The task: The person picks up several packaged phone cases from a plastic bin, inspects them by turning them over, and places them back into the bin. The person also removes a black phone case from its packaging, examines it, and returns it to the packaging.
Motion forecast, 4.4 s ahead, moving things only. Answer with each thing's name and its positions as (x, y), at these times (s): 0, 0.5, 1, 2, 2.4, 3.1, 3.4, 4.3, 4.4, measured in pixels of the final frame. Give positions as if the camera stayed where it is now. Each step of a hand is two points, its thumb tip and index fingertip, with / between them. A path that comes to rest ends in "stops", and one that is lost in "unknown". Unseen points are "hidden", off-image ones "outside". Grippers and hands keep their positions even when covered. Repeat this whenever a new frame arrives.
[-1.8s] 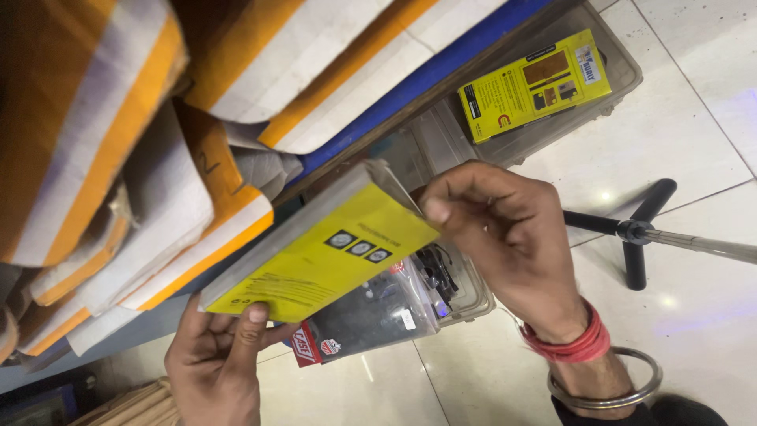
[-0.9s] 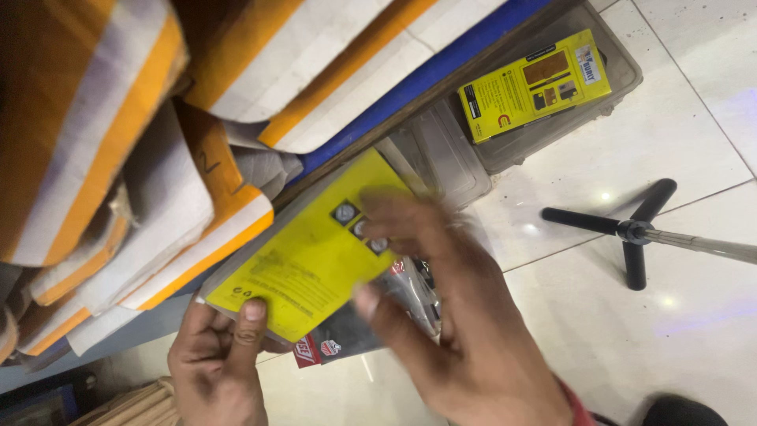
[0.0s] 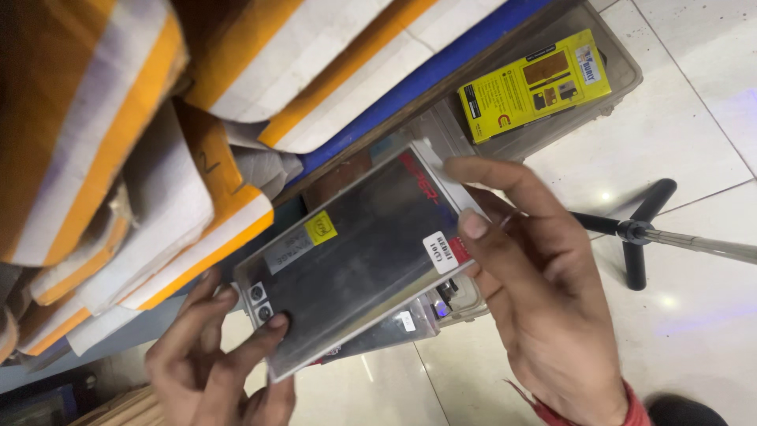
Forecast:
yellow and clear phone case box: (352, 260) (349, 258) (338, 262) (384, 258) (368, 296) (361, 356) (363, 280) (331, 287) (334, 291)
black wallet phone case: (355, 260) (349, 261) (338, 266) (381, 260) (371, 301) (373, 356) (363, 289) (340, 299) (340, 294)
left hand: (301, 331)/(276, 313) (325, 350)/(219, 258) (311, 337)/(225, 255) (336, 374)/(176, 279) (179, 329)/(236, 285) (107, 362)/(283, 274) (183, 369)/(256, 282) (243, 342)/(189, 316) (248, 360)/(201, 328)
right hand: (473, 227)/(450, 174) (446, 251)/(452, 201) (399, 328)/(393, 304) (458, 233)/(460, 212) (477, 235)/(461, 214) (400, 283)/(400, 253) (441, 271)/(463, 238) (439, 266)/(466, 201) (453, 243)/(457, 190)

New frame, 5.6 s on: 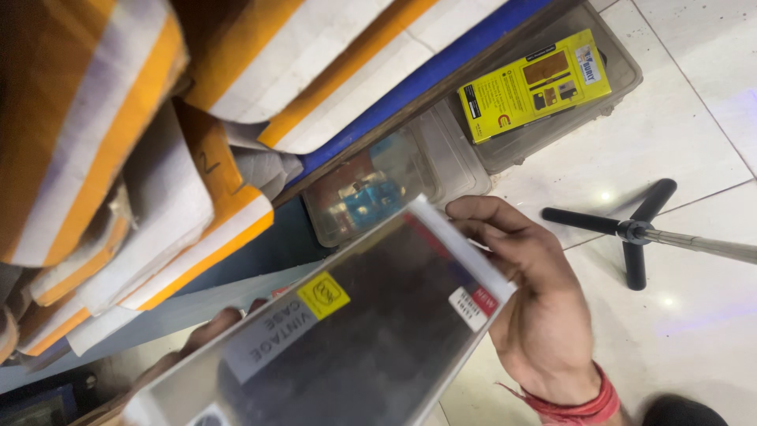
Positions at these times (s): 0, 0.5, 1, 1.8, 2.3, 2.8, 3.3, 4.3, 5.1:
yellow and clear phone case box: (331, 337) (384, 237) (357, 221) (386, 188) (394, 213) (391, 215) (405, 259) (317, 267) (354, 245)
black wallet phone case: (343, 337) (382, 242) (359, 228) (386, 194) (393, 220) (391, 221) (414, 256) (448, 209) hidden
left hand: (232, 341)/(183, 292) (347, 329)/(259, 236) (328, 280)/(241, 231) (335, 229)/(309, 185) (335, 281)/(305, 183) (316, 275)/(288, 204) (381, 352)/(313, 201) (203, 271)/(259, 284) (273, 272)/(318, 257)
right hand: (494, 231)/(452, 207) (517, 209)/(473, 183) (472, 230)/(457, 196) (482, 202)/(465, 188) (502, 195)/(478, 184) (496, 214)/(473, 194) (520, 215)/(478, 194) (500, 203)/(492, 188) (471, 233)/(439, 173)

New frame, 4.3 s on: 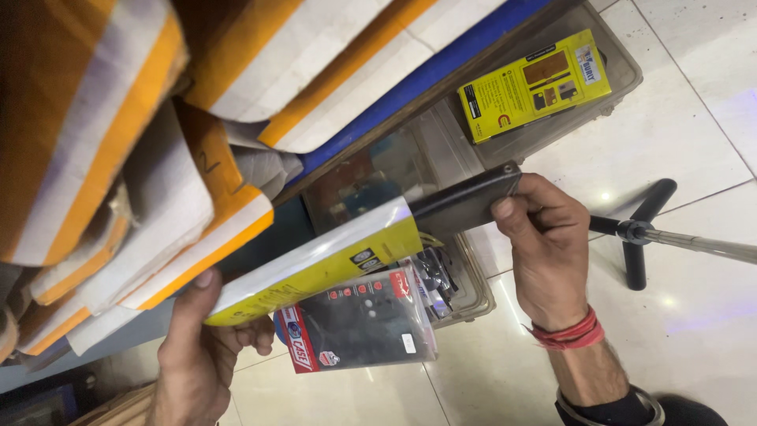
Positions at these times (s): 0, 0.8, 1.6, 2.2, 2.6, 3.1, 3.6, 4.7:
yellow and clear phone case box: (317, 267) (354, 246) (376, 264) (352, 252) (344, 251) (271, 265) (244, 267) (269, 315)
black wallet phone case: (447, 209) hidden hidden hidden hidden (435, 200) (454, 174) (361, 276)
left hand: (204, 273)/(259, 285) (273, 274)/(317, 258) (298, 290)/(280, 291) (324, 307)/(264, 228) (329, 299)/(240, 223) (287, 292)/(155, 245) (290, 285)/(223, 255) (183, 303)/(312, 296)
right hand: (499, 204)/(491, 189) (470, 233)/(438, 174) (485, 241)/(490, 253) (466, 228)/(448, 217) (432, 267)/(419, 237) (551, 181)/(514, 184) (538, 176)/(509, 184) (437, 308)/(468, 293)

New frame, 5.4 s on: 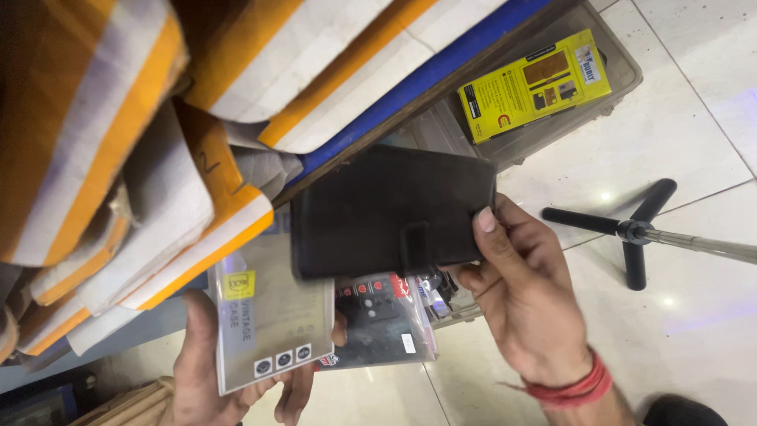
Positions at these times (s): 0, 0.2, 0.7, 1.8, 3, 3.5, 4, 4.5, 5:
yellow and clear phone case box: (272, 302) (324, 289) (310, 278) (300, 244) (301, 256) (319, 268) (335, 268) (362, 271) (358, 274)
black wallet phone case: (390, 213) (348, 271) (344, 287) (487, 172) (494, 198) (470, 223) hidden hidden hidden
left hand: (180, 295)/(320, 288) (221, 287)/(316, 295) (217, 314)/(317, 295) (308, 278)/(168, 242) (299, 275)/(175, 262) (298, 294)/(219, 274) (316, 291)/(209, 278) (343, 290)/(230, 280) (345, 289)/(226, 280)
right hand: (488, 222)/(463, 205) (432, 231)/(421, 221) (435, 241)/(438, 242) (542, 207)/(549, 178) (586, 202)/(611, 142) (546, 217)/(557, 148) (455, 291)/(450, 202) (516, 277)/(494, 250) (515, 245)/(500, 232)

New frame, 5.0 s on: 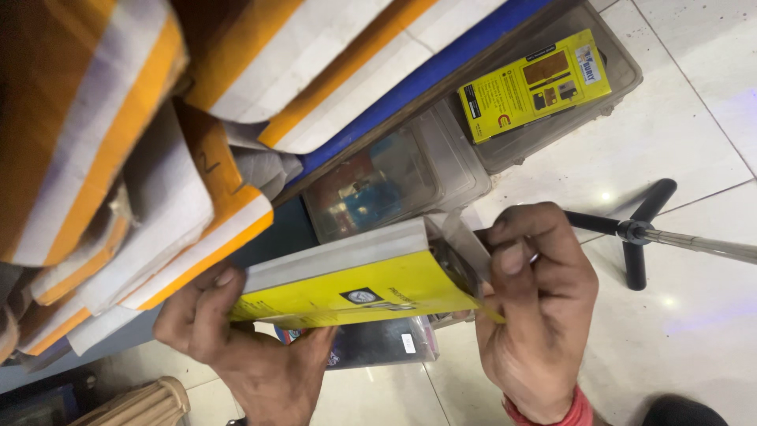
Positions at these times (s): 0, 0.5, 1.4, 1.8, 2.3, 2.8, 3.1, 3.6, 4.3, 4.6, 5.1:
yellow and clear phone case box: (355, 275) (344, 274) (336, 258) (353, 262) (353, 268) (347, 281) (347, 286) (328, 288) (345, 278) (335, 319) (359, 307)
left hand: (343, 290)/(222, 280) (331, 289)/(214, 269) (338, 276)/(211, 245) (337, 284)/(232, 254) (332, 287)/(232, 269) (340, 294)/(256, 289) (356, 305)/(248, 288) (336, 299)/(242, 279) (365, 300)/(247, 266) (362, 301)/(245, 279) (376, 307)/(276, 278)
right hand: (512, 246)/(497, 233) (489, 279)/(499, 269) (464, 251)/(473, 205) (490, 266)/(494, 232) (465, 272)/(478, 246) (469, 268)/(484, 254) (477, 274)/(492, 274) (445, 285)/(453, 273) (449, 293)/(450, 246) (460, 299)/(457, 264) (489, 316)/(494, 266)

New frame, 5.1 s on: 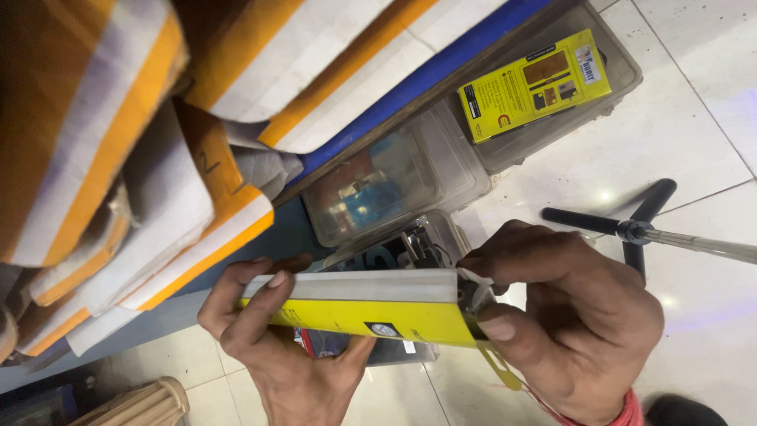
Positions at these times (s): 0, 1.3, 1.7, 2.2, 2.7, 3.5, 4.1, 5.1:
yellow and clear phone case box: (361, 308) (345, 304) (344, 324) (349, 314) (347, 312) stops
left hand: (377, 307)/(277, 278) (340, 357)/(269, 259) (349, 386)/(301, 268) (347, 364)/(313, 259) (359, 384)/(303, 253) (228, 371)/(210, 296) (269, 349)/(279, 294) (264, 356)/(279, 293)
right hand: (491, 317)/(496, 267) (424, 292)/(424, 258) (385, 320)/(393, 284) (409, 364)/(368, 245) (409, 372)/(371, 228) (380, 345)/(387, 238) (434, 273)/(400, 194) (402, 309)/(378, 214)

